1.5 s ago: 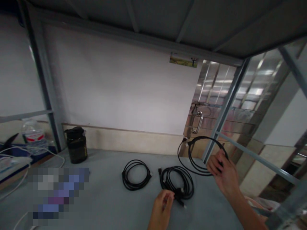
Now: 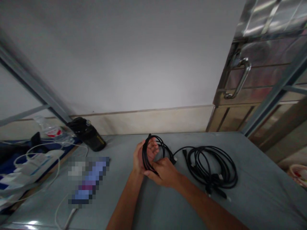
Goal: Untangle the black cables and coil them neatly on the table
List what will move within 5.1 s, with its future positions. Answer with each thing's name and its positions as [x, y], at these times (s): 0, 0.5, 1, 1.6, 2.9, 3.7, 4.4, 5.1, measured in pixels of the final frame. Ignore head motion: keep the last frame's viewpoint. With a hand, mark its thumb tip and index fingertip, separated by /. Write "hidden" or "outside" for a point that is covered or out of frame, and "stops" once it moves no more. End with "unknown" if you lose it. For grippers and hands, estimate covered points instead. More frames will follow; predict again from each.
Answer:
black HDMI cable: [151, 157] [153, 155] [154, 152] [148, 154] [150, 167] [146, 160] [147, 164] [154, 159]
left hand: [145, 139]/[153, 139] [148, 143]/[153, 140] [140, 142]/[143, 150] [115, 147]/[123, 159] [149, 156]/[159, 142] [141, 156]/[148, 144] [138, 149]/[147, 139] [145, 151]/[163, 141]
right hand: [143, 174]/[148, 169] [150, 162]/[151, 165] [159, 153]/[158, 143] [156, 153]/[160, 154] [161, 151]/[164, 157] [165, 146]/[165, 145] [145, 211]/[146, 185] [144, 172]/[144, 161]

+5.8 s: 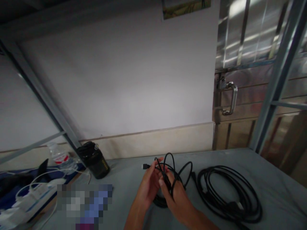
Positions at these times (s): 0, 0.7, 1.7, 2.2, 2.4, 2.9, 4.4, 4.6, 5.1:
black HDMI cable: [169, 174] [172, 171] [167, 172] [174, 168] [172, 168] [171, 167] [174, 154] [175, 159] [167, 162]
left hand: [156, 162]/[162, 160] [164, 173]/[166, 172] [153, 162]/[150, 163] [153, 163]/[154, 158] [152, 162]/[159, 162] [149, 162]/[148, 169] [135, 161]/[137, 166] [132, 162]/[133, 163] [148, 162]/[150, 161]
right hand: [160, 182]/[157, 168] [162, 181]/[159, 171] [171, 174]/[169, 180] [169, 174]/[166, 177] [165, 180]/[160, 174] [175, 173]/[172, 179] [241, 141]/[235, 144] [243, 142]/[237, 145] [189, 159]/[182, 160]

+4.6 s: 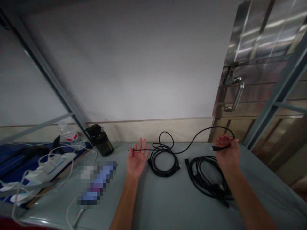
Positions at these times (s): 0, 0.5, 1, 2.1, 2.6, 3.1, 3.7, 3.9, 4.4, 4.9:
black HDMI cable: [172, 146] [164, 148] [167, 147] [169, 151] [172, 150] [177, 151] [176, 150] [177, 150] [173, 148] [168, 149]
left hand: [133, 145]/[135, 146] [148, 146]/[149, 146] [157, 150]/[158, 146] [163, 154]/[168, 151] [158, 150]/[160, 152] [147, 144]/[154, 147] [154, 147]/[157, 147] [164, 155]/[166, 149] [153, 147]/[155, 144] [150, 145]/[153, 142]
right hand: [237, 137]/[230, 139] [184, 147]/[178, 147] [165, 167]/[160, 165] [166, 165]/[162, 162] [171, 158]/[169, 159] [188, 148]/[184, 149] [186, 143]/[180, 144] [182, 146]/[175, 148] [197, 138]/[191, 142] [195, 139]/[190, 143]

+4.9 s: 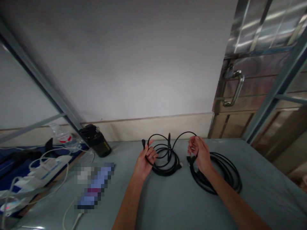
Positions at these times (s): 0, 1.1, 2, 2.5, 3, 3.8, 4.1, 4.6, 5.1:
black HDMI cable: [168, 148] [159, 150] [166, 170] [166, 173] [167, 184] [165, 177] [165, 177] [164, 163] [167, 153]
left hand: [149, 144]/[152, 141] [138, 145]/[141, 149] [155, 150]/[156, 155] [153, 152]/[157, 151] [159, 155]/[167, 160] [153, 147]/[154, 150] [158, 150]/[162, 148] [147, 147]/[150, 142] [140, 146]/[143, 139]
right hand: [195, 137]/[191, 140] [187, 141]/[181, 142] [181, 144]/[182, 147] [176, 150]/[174, 152] [168, 162]/[167, 162] [169, 157]/[168, 155] [171, 157]/[169, 155] [174, 153]/[173, 154] [195, 137]/[188, 146]

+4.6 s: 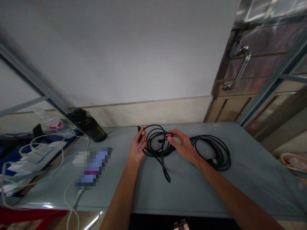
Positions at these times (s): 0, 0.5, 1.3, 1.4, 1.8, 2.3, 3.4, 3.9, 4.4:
black HDMI cable: [159, 146] [162, 137] [160, 130] [161, 128] [161, 124] [153, 130] [159, 135] [162, 132] [161, 139]
left hand: [142, 132]/[145, 127] [135, 131]/[137, 124] [124, 131]/[125, 126] [124, 133]/[125, 126] [121, 134]/[126, 128] [143, 127]/[145, 125] [151, 130]/[155, 134] [147, 130]/[152, 127] [160, 137]/[158, 133]
right hand: [168, 136]/[168, 137] [191, 120]/[183, 129] [201, 115]/[201, 122] [202, 115]/[201, 120] [205, 116]/[205, 117] [174, 134]/[171, 128] [160, 151]/[157, 147] [165, 145]/[160, 145] [162, 154]/[166, 154]

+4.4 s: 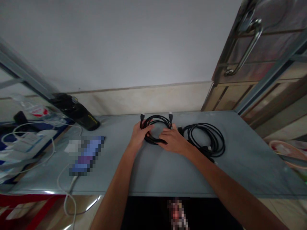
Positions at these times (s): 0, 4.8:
left hand: [154, 125]/[152, 121] [138, 118]/[139, 122]
right hand: [157, 142]/[161, 142] [206, 203]/[203, 202]

